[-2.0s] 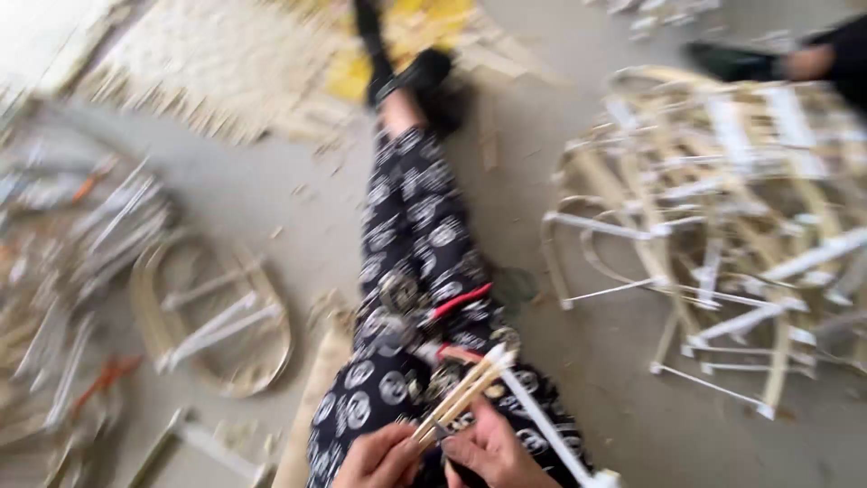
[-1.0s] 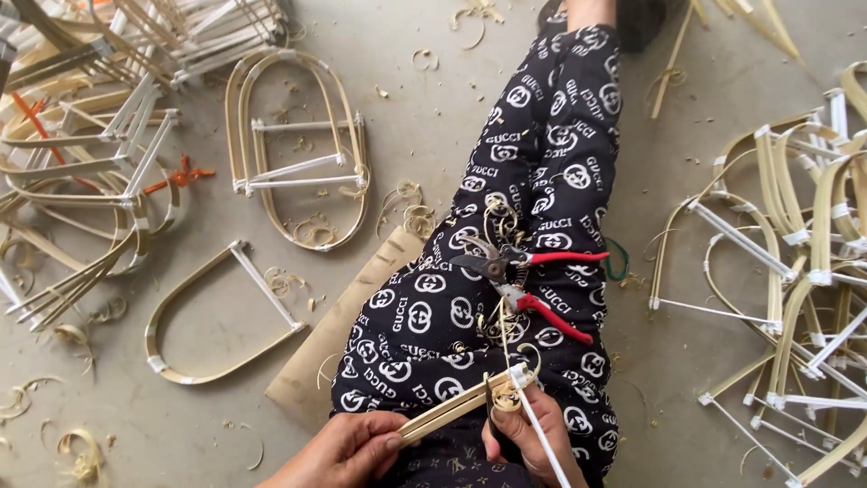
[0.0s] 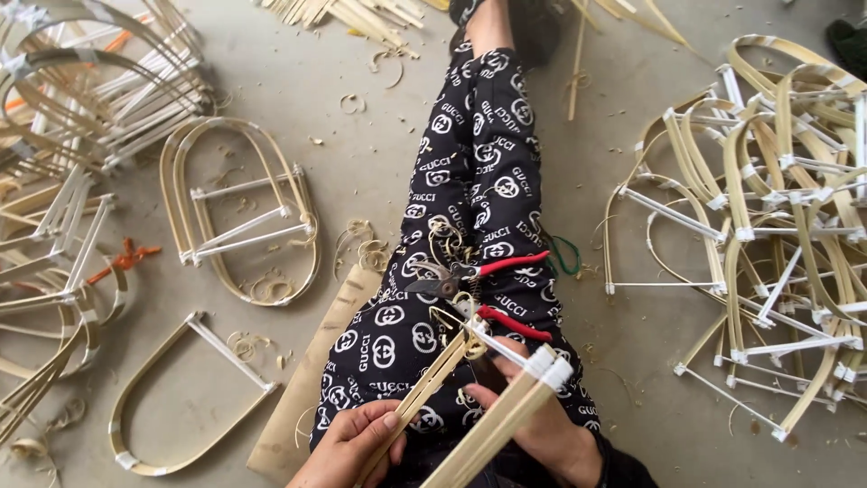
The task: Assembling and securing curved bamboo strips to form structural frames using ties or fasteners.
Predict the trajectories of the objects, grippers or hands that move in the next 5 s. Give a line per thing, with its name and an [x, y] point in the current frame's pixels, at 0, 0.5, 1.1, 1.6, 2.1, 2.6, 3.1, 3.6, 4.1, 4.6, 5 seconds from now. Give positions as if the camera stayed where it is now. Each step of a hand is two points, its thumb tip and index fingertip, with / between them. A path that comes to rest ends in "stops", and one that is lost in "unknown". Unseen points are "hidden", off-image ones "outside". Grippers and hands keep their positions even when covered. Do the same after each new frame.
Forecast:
U-shaped bamboo frame with white crossbar: [467, 400] [342, 310] [293, 276] [404, 350] [468, 340] [501, 351] [498, 380] [556, 360] [515, 366] [458, 381] [451, 379]
knife with dark blade and wooden handle: [499, 393] hidden hidden [522, 362] [540, 360] [461, 425] [482, 429] [439, 445] [478, 411] [484, 398] [496, 392]
left hand: [394, 414]/[413, 413] [399, 363]/[425, 363] [311, 288]/[292, 263] [370, 348]/[394, 321] [395, 372]/[416, 349] [402, 346]/[425, 332] [374, 381]/[395, 375] [395, 373]/[413, 365] [371, 380]/[390, 374] [349, 385]/[366, 383] [347, 389]/[363, 384]
right hand: [470, 392]/[480, 343] [472, 295]/[455, 252] [454, 370]/[440, 331] [508, 283]/[476, 300] [534, 286]/[491, 271] [445, 404]/[429, 357] [454, 398]/[445, 358] [439, 429]/[428, 375] [466, 385]/[452, 354] [470, 350]/[464, 322] [463, 349]/[448, 330]

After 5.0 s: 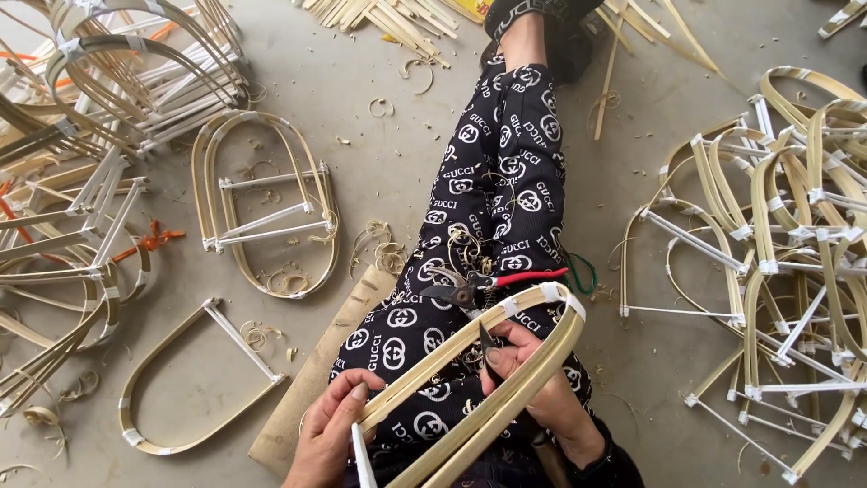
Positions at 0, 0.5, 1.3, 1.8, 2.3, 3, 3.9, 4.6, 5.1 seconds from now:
U-shaped bamboo frame with white crossbar: [467, 386] [462, 387] [458, 379] [535, 302] [446, 295] [451, 265] [645, 241] hidden hidden
U-shaped bamboo frame with white crossbar: [267, 178] [267, 178] [267, 178] [267, 178] [267, 178] [267, 178] [267, 178] [273, 221] [404, 340]
knife with dark blade and wooden handle: [518, 404] [536, 407] [546, 420] [520, 407] [506, 440] [518, 397] [479, 398] stops
left hand: [363, 387]/[379, 384] [353, 393]/[370, 391] [362, 400]/[386, 389] [408, 329]/[450, 299] [477, 315]/[486, 297] [423, 281]/[428, 262] [406, 304]/[401, 264] [299, 231]/[301, 221] [402, 292]/[437, 256]
right hand: [484, 357]/[468, 337] [504, 347]/[490, 329] [505, 351]/[510, 301] [483, 343]/[460, 342] [466, 403]/[439, 397] [497, 362]/[477, 337] [628, 297]/[617, 287] [580, 282]/[571, 259] [443, 251]/[436, 223]

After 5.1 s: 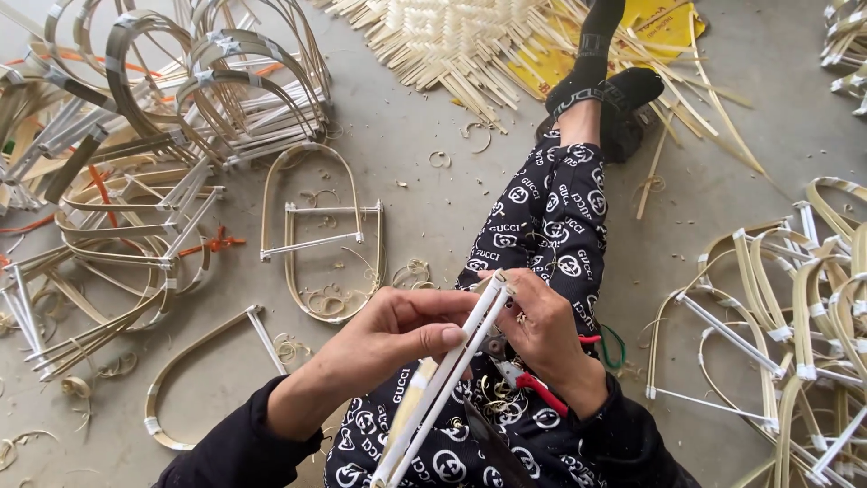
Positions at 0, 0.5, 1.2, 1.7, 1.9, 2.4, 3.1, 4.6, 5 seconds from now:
U-shaped bamboo frame with white crossbar: [436, 380] [504, 294] [383, 379] [466, 422] [467, 409] [498, 409] [490, 419] [457, 328] [491, 406]
red-handled pruning shears: [522, 366] [522, 366] [518, 350] [645, 347] [529, 378] [528, 352] [659, 380] [514, 371] [514, 371]
knife with dark blade and wooden handle: [501, 454] [501, 454] [501, 454] [501, 454] [501, 454] hidden hidden [495, 430] [526, 457]
left hand: [459, 333]/[490, 305] [428, 361]/[460, 302] [417, 287]/[433, 268] [473, 369]/[492, 359] [450, 346]/[466, 322] [490, 388]/[516, 352] [495, 365]/[518, 358] [431, 367]/[448, 351] [426, 402]/[448, 382]
right hand: [489, 300]/[487, 274] [527, 279]/[522, 264] [513, 382]/[520, 308] [579, 361]/[600, 307] [536, 392]/[539, 333] [504, 361]/[496, 333] [586, 377]/[610, 323] [482, 443]/[486, 385] [491, 412]/[484, 379]

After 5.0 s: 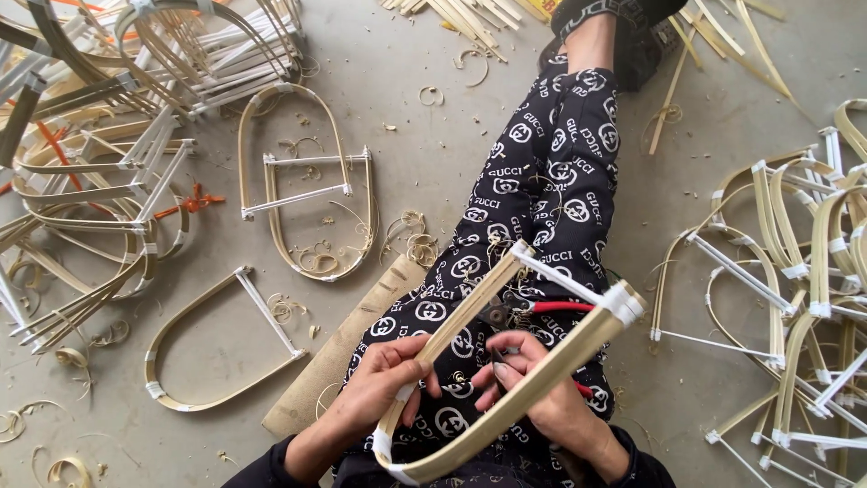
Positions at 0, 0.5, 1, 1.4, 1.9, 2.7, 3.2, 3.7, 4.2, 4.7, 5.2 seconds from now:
U-shaped bamboo frame with white crossbar: [494, 366] [547, 395] [530, 398] [524, 398] [528, 400] [561, 378] [568, 369] [516, 329] [601, 337] [633, 353] hidden
knife with dark blade and wooden handle: [531, 413] [504, 437] [504, 440] [507, 440] [498, 443] [568, 405] [492, 423] [530, 397] [492, 389] stops
left hand: [427, 364]/[449, 342] [439, 394]/[471, 374] [435, 397]/[468, 379] [432, 397]/[464, 383] [433, 396]/[465, 384] [432, 370]/[467, 363] [451, 386]/[481, 377] [395, 334]/[412, 316] [440, 385]/[444, 337] [461, 398]/[474, 345] [349, 262]/[343, 249]
right hand: [495, 372]/[487, 338] [490, 390]/[487, 340] [497, 389]/[490, 346] [494, 397]/[488, 352] [487, 397]/[482, 353] [580, 340]/[578, 309] [492, 382]/[487, 338] [536, 329]/[536, 281] [543, 332]/[524, 300] [571, 321]/[555, 298] unknown

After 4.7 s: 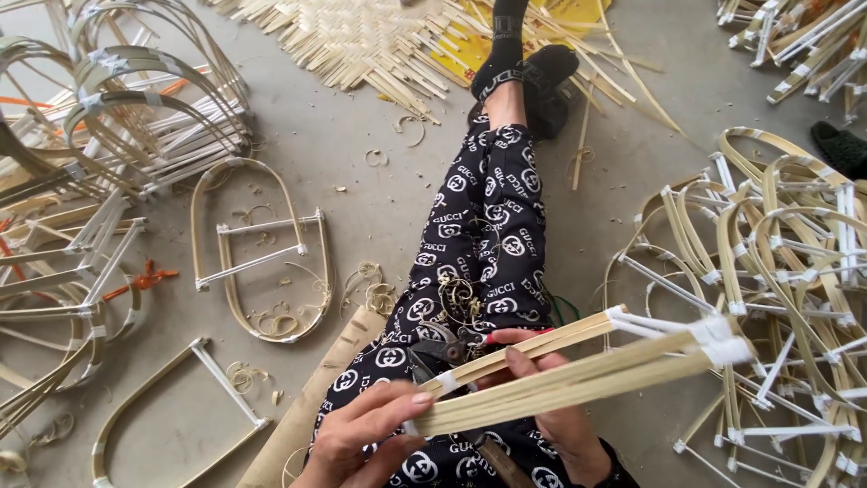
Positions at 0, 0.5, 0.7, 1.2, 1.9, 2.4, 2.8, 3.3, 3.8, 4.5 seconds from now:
U-shaped bamboo frame with white crossbar: [275, 281] [280, 281] [264, 273] [354, 274] [448, 308] [401, 380] [412, 389] [396, 417] [445, 419] [460, 426]
red-handled pruning shears: [474, 355] [474, 355] [474, 355] [474, 355] [474, 355] [474, 355] [474, 355] [483, 362] [495, 388] [500, 378]
left hand: [417, 439]/[422, 384] [311, 324]/[304, 312] [286, 305]/[287, 305] [258, 345]/[270, 326] [333, 410]/[372, 394] [410, 339]/[430, 320] [415, 350]/[439, 334] [407, 353]/[428, 344] [445, 367]/[464, 355] [454, 375]/[473, 365]

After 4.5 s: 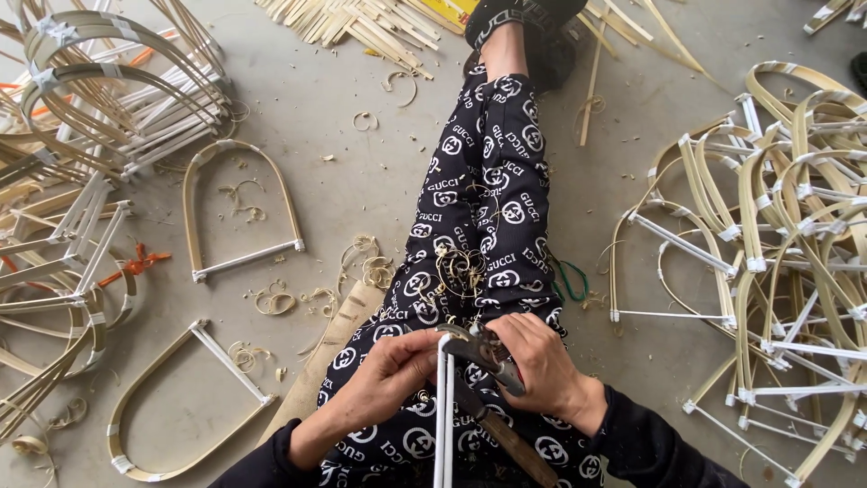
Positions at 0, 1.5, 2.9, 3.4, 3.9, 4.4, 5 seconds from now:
U-shaped bamboo frame with white crossbar: [446, 411] [463, 399] [383, 353] [494, 287] [731, 249] hidden hidden
U-shaped bamboo frame with white crossbar: [241, 206] [241, 206] [241, 206] [241, 206] [241, 206] [259, 228] [439, 277]
red-handled pruning shears: [490, 357] [505, 360] [474, 317] [435, 325] stops
left hand: [439, 356]/[461, 344] [450, 344]/[468, 320] [340, 267]/[352, 233] [397, 364]/[393, 267] [289, 239]/[284, 215] [273, 253]/[279, 244] [324, 337]/[408, 314]
right hand: [491, 353]/[492, 332] [513, 374]/[513, 314] [471, 328]/[495, 269] [506, 323]/[489, 292] [743, 302]/[735, 286] [578, 300]/[565, 277] [465, 252]/[457, 236]

